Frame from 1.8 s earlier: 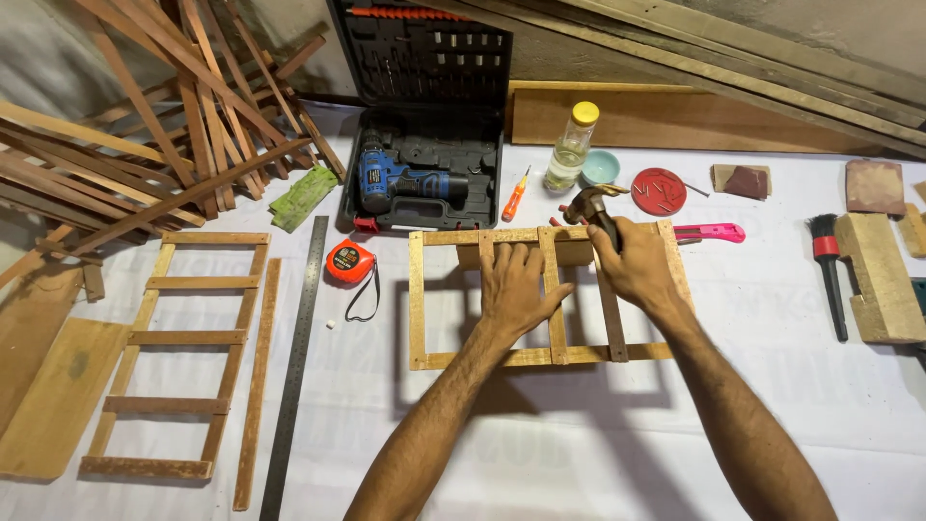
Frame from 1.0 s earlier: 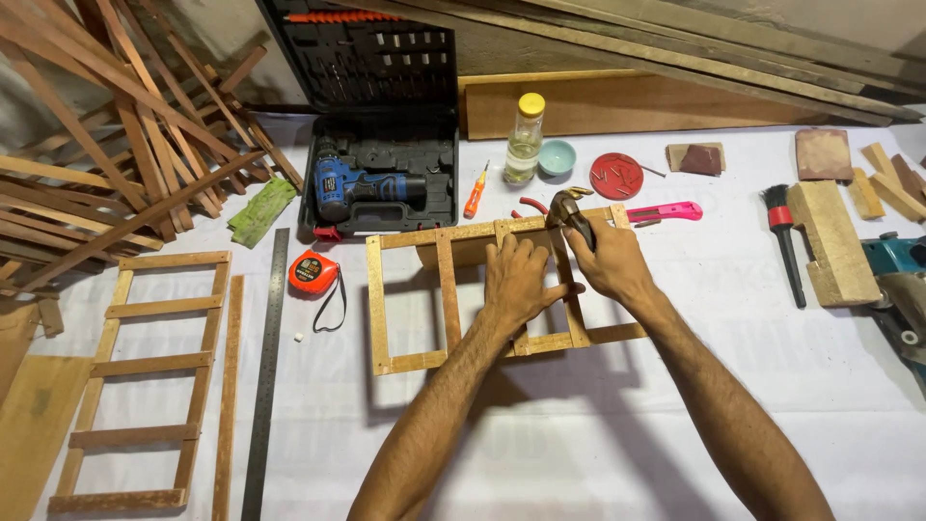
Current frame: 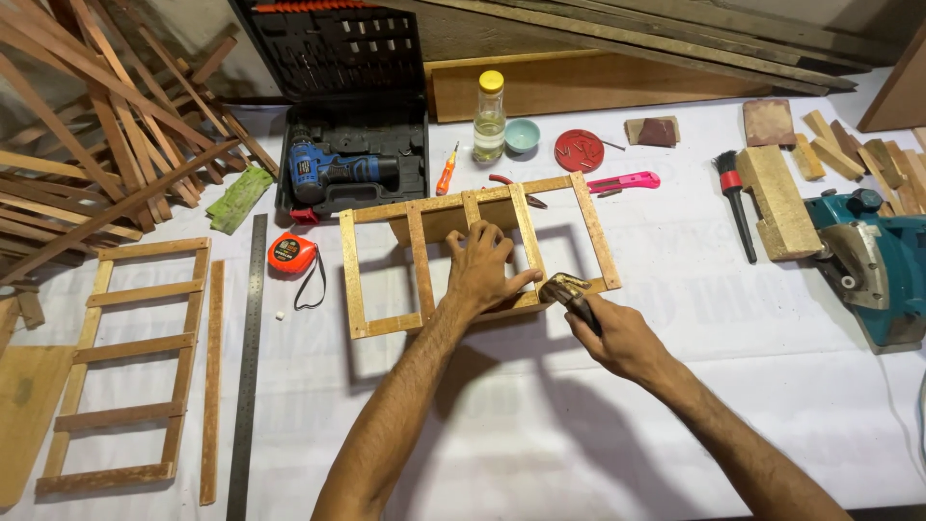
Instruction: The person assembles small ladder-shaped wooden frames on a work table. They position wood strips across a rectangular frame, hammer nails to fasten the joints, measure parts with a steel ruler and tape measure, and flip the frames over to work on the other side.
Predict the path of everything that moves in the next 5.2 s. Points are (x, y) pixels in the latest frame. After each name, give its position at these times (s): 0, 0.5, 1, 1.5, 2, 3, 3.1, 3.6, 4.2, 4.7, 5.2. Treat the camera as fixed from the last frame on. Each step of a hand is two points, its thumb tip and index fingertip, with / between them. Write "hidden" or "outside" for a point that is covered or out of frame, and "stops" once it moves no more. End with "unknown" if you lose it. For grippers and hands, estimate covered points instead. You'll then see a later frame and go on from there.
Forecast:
claw hammer with black handle: (574, 302) (559, 301) (532, 303) (526, 304) (510, 299) (465, 319) (466, 314) (594, 260) (673, 253) (680, 245) (683, 252)
left hand: (542, 279)/(505, 261) (521, 277)/(493, 254) (480, 315)/(491, 279) (480, 320)/(491, 283) (421, 295)/(419, 281) (417, 297)/(397, 325) (417, 296)/(398, 320) (511, 330)/(505, 276) (639, 285)/(625, 246) (647, 282)/(643, 258) (619, 256)/(609, 235)
right hand: (571, 320)/(579, 315) (556, 318)/(560, 315) (529, 320)/(535, 314) (520, 326)/(524, 316) (505, 315)/(520, 319) (461, 332)/(466, 326) (460, 335)/(468, 328) (579, 277)/(594, 279) (663, 259)/(685, 249) (673, 254)/(695, 237) (631, 236)/(636, 212)

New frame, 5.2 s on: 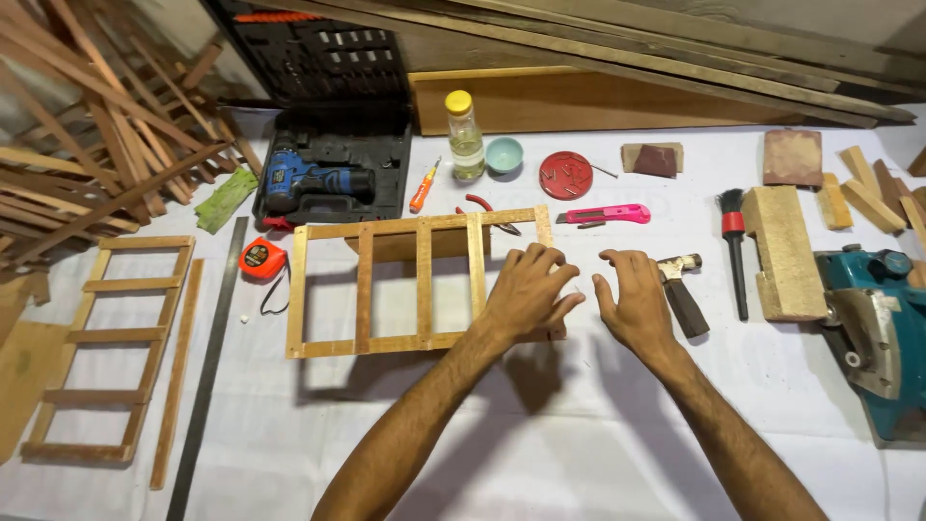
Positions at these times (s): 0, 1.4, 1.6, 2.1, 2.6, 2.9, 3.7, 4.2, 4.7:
flat wooden board: (411, 247) (411, 247) (411, 247) (411, 247) (430, 250) (424, 250) stops
left hand: (579, 302)/(571, 278) (368, 342)/(371, 323) (368, 339)/(380, 321) (347, 286)/(347, 241) (377, 270)/(392, 209) (374, 263)/(385, 213) (372, 238)/(377, 222) (384, 236)/(392, 214) (395, 237)/(397, 221)
right hand: (598, 279)/(606, 254) (483, 228)/(476, 223) (493, 230)/(486, 223) (496, 225)/(484, 213) (496, 254)/(477, 208) (454, 244)/(429, 193) (455, 230)/(446, 215) (444, 232)/(442, 214) (442, 236)/(444, 217)

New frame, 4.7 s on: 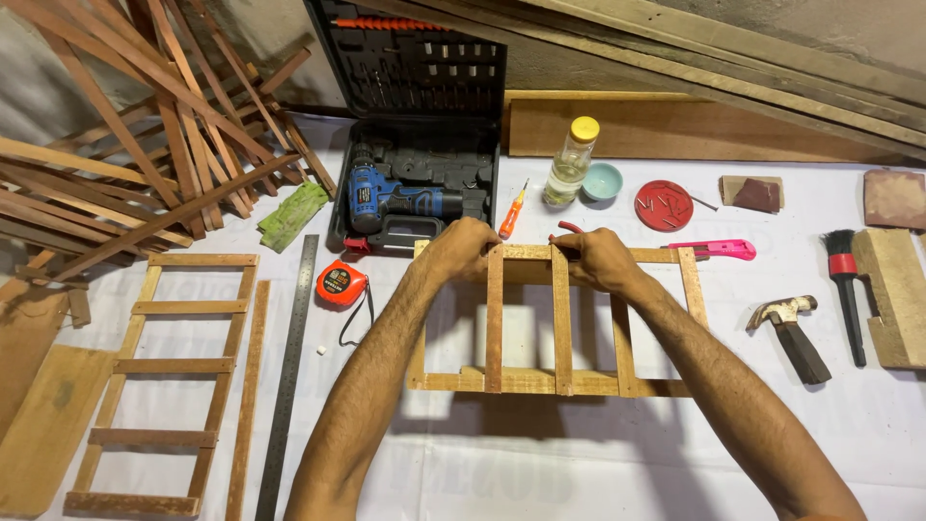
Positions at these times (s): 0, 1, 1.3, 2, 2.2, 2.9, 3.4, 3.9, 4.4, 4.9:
claw hammer with black handle: (793, 336) (793, 336) (793, 336) (789, 323) (811, 308) (652, 250) (650, 253) (592, 250) (597, 254) (560, 254)
ladder-shaped wooden frame: (561, 317) (563, 316) (568, 322) (585, 321) (585, 321) (574, 317) (575, 321) (571, 322) stops
left hand: (501, 263)/(500, 246) (469, 269)/(498, 231) (588, 260)/(594, 243) (772, 321)/(767, 302) (706, 272)/(709, 257) (625, 287)/(569, 226) (602, 277)/(555, 216) (576, 284)/(520, 228) (572, 284)/(518, 227) (514, 281)/(477, 229)
right hand: (553, 264)/(553, 244) (571, 271)/(554, 233) (632, 269)/(629, 232) (771, 337)/(795, 327) (796, 313)/(811, 316) (643, 269)/(649, 252) (643, 266)/(650, 255) (590, 269)/(597, 240) (593, 272)/(597, 253) (558, 269)/(561, 243)

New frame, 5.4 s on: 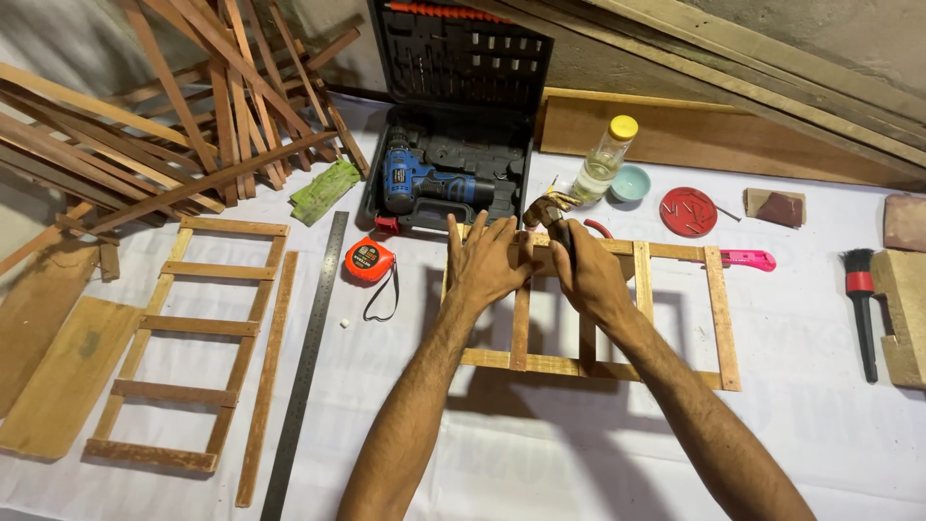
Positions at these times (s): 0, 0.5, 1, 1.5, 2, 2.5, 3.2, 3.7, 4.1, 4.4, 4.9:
claw hammer with black handle: (557, 227) (549, 238) (551, 241) (572, 279) (564, 354) (551, 362) (603, 357) (630, 375) (623, 375) (614, 371) (697, 387)
left hand: (539, 264)/(510, 217) (546, 263)/(509, 218) (542, 265)/(510, 219) (509, 288)/(503, 274) (504, 367)/(507, 353) (508, 359)/(505, 350) (531, 385)/(514, 332) (571, 374)/(551, 355) (566, 381)/(553, 358) (566, 381)/(553, 357) (625, 394)/(611, 361)
right hand: (552, 248)/(561, 229) (547, 258)/(557, 243) (553, 258)/(561, 240) (571, 295)/(577, 276) (565, 381)/(566, 358) (555, 389)/(564, 351) (601, 386)/(606, 359) (630, 403)/(638, 375) (622, 407)/(632, 376) (615, 401)/(623, 377) (698, 415)/(706, 389)

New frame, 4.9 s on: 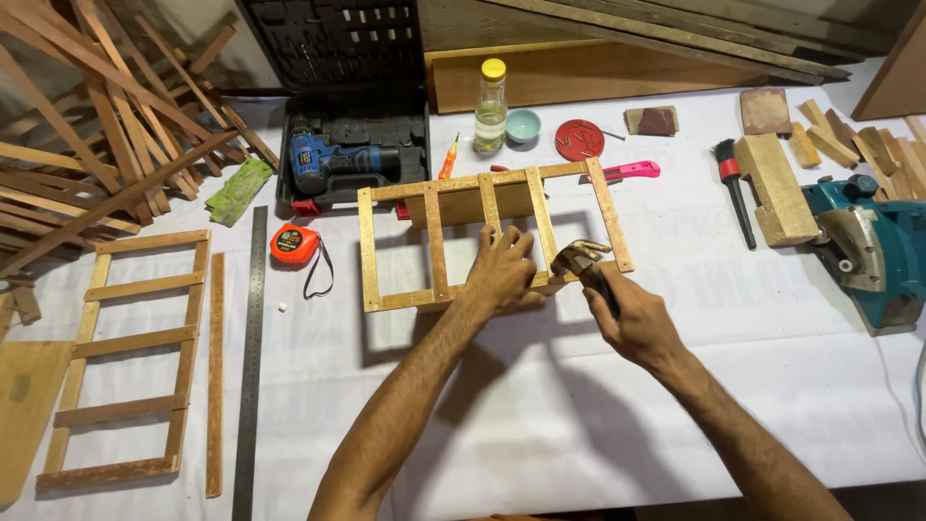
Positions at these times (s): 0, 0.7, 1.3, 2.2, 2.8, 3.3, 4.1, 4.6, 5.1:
claw hammer with black handle: (590, 274) (590, 280) (681, 234) (698, 207) (693, 217) stops
ladder-shaped wooden frame: (492, 233) (494, 228) (490, 229) (490, 229) (490, 229) (491, 236) (455, 256) (473, 259) (479, 263)
flat wooden board: (470, 204) (470, 204) (470, 204) (470, 204) (470, 204) (468, 206) (468, 237) (505, 246) (508, 251)
left hand: (541, 302)/(525, 277) (540, 296)/(521, 284) (604, 241)/(583, 223) (670, 225)/(672, 202) (602, 218)/(591, 203) (477, 320)/(467, 287) (398, 305)/(403, 294) (412, 274)/(407, 272) (390, 256)/(386, 229)
right hand: (591, 293)/(594, 270) (591, 300)/(599, 282) (684, 244)/(687, 233) (691, 225)/(702, 202) (610, 180)/(611, 153) (501, 201)/(497, 179) (494, 236)/(503, 222) (522, 253)/(537, 244) (527, 261)/(542, 249)

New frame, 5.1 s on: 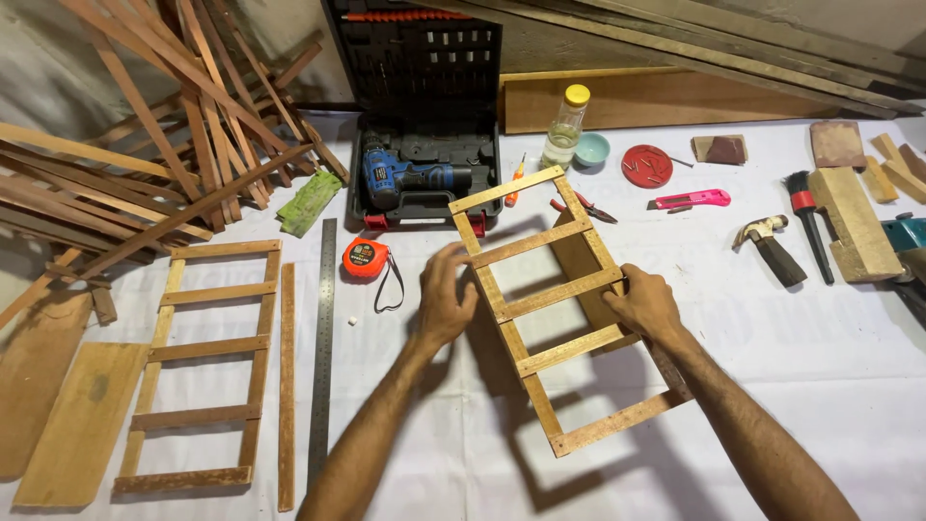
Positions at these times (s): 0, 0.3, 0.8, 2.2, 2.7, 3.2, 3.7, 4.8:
ladder-shaped wooden frame: (558, 294) (559, 291) (554, 293) (581, 289) (584, 288) (585, 269) (610, 248) (600, 250)
flat wooden board: (589, 282) (586, 282) (587, 284) (616, 282) (615, 277) (613, 243) (638, 209) (609, 260)
flat wooden board: hidden hidden hidden hidden hidden (517, 251) (528, 217) (555, 213)
left hand: (472, 285)/(469, 258) (496, 272)/(466, 259) (507, 290)/(471, 255) (533, 279)/(500, 262) (523, 245)/(508, 234) (535, 221)/(519, 199) (565, 237)/(544, 163) (597, 211)/(552, 180)
right hand: (605, 292)/(617, 280) (606, 292)/(615, 274) (605, 293)/(604, 244) (631, 288)/(645, 276) (636, 253)/(630, 241) (619, 227)/(633, 219) (654, 206)/(661, 200) (630, 238)/(629, 242)

